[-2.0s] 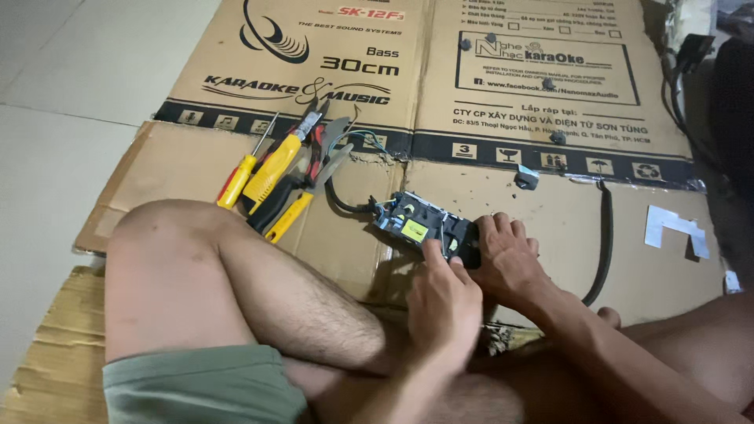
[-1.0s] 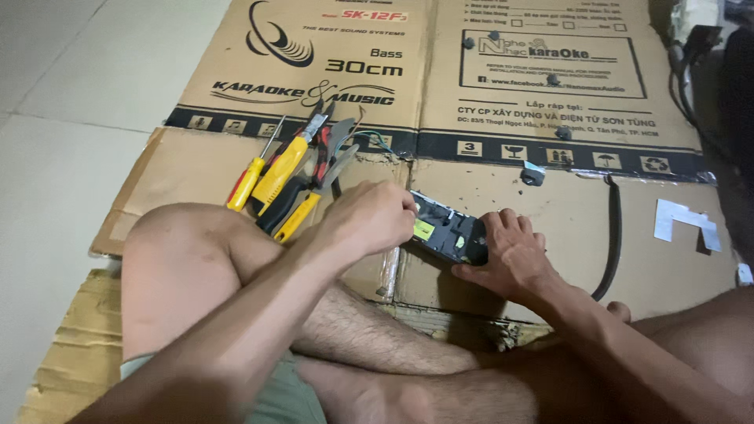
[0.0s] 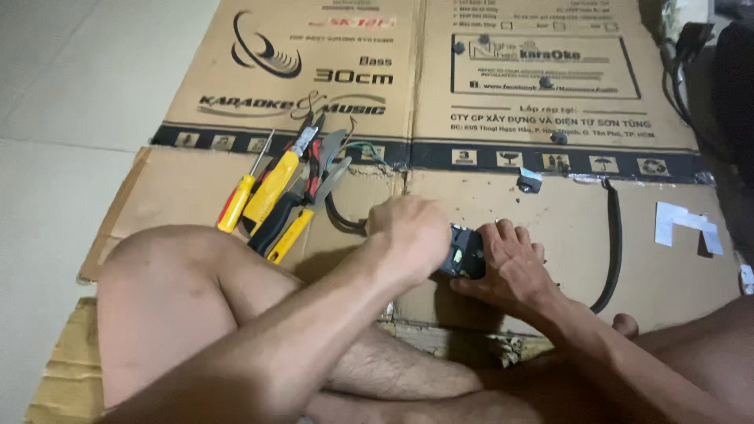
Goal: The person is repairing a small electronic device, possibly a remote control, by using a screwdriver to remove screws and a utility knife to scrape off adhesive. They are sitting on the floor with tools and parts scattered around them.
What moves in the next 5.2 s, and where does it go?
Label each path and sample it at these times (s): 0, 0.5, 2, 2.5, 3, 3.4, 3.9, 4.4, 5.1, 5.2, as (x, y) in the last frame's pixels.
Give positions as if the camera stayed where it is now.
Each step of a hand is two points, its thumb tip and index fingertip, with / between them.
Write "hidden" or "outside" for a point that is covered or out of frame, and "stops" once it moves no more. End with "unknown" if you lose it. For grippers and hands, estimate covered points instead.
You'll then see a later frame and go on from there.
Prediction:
opened black electronic device: (462, 252) (436, 240) (446, 246) (466, 250) (437, 239) (454, 246) (458, 246) (444, 241) (453, 247) (456, 248)
left hand: (435, 244)/(427, 250) (432, 272)/(426, 251) (411, 242)/(414, 245) (430, 246)/(435, 248) (430, 277)/(425, 258) (418, 254)/(424, 255) (422, 257)/(426, 264) (401, 257)/(413, 259) (418, 234)/(418, 245) (418, 229)/(418, 237)
right hand: (458, 288)/(483, 242) (456, 284)/(484, 240) (446, 279)/(479, 237) (448, 278)/(477, 240) (455, 277)/(479, 237) (449, 278)/(478, 237) stops

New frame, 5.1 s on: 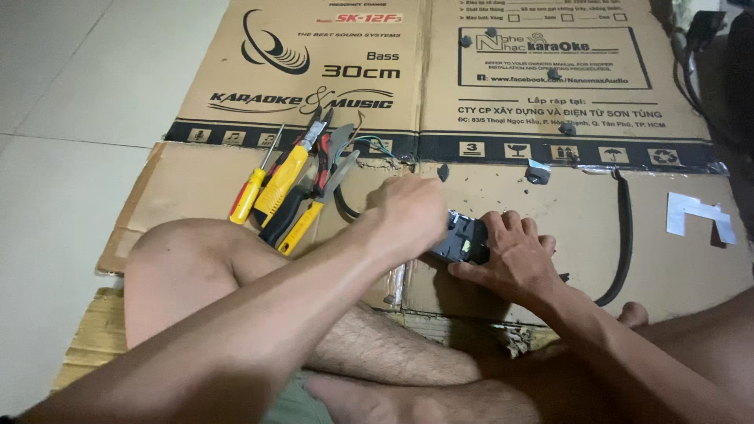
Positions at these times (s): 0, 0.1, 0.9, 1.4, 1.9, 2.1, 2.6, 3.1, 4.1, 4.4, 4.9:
opened black electronic device: (459, 238) (463, 239) (443, 227) (469, 236) (446, 228) (445, 225) (439, 230) (429, 229) (445, 248) (453, 240) (455, 235)
wooden-handled screwdriver: hidden hidden hidden hidden (425, 256) (435, 252) (399, 233) (364, 247) hidden hidden hidden
left hand: (425, 223)/(425, 234) (424, 218)/(424, 227) (423, 261)/(422, 240) (436, 231)/(443, 238) (432, 249)/(436, 247) (435, 251)/(438, 247) (409, 240)/(417, 237) (394, 240)/(401, 238) (378, 249)/(378, 266) (398, 228)/(400, 243) (421, 248)/(420, 241)
right hand: (454, 266)/(484, 225) (456, 266)/(483, 227) (456, 262)/(486, 225) (454, 264)/(485, 225) (457, 257)/(486, 226) (455, 241)/(481, 223) (447, 225)/(433, 202) (428, 226)/(430, 216) (456, 274)/(465, 224) (454, 275)/(469, 222) (454, 268)/(469, 219)

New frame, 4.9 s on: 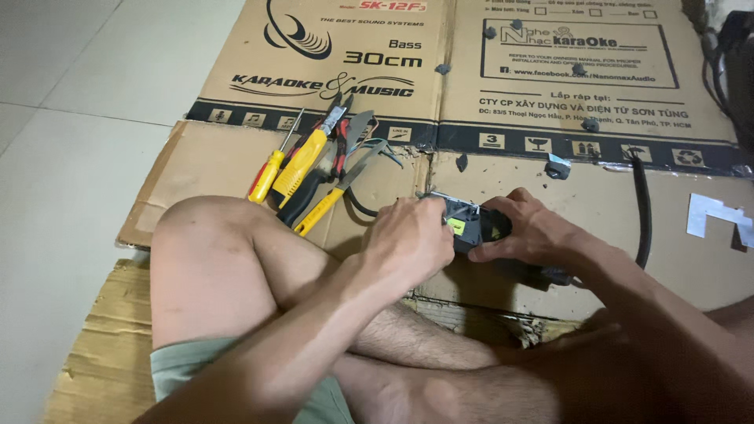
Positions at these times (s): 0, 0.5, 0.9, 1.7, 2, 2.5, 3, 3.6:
opened black electronic device: (471, 226) (474, 209) (482, 207) (485, 206) stops
yellow and red screwdriver: (272, 166) (272, 166) (284, 149) (299, 162) (408, 202) (435, 207) (461, 212) (468, 208)
wide yellow utility knife: (304, 160) (304, 160) (304, 160) (319, 149) (318, 166) stops
left hand: (441, 234)/(439, 227) (378, 232)/(372, 211) (310, 181)/(291, 151) (324, 178)/(301, 180) (392, 211)/(379, 194) (455, 236)/(450, 229) (450, 227)/(440, 220) (453, 238)/(444, 231)
right hand: (468, 258)/(486, 211) (476, 243)/(505, 199) (484, 238)/(510, 195) (485, 239)/(519, 196) (486, 235)/(520, 198) stops

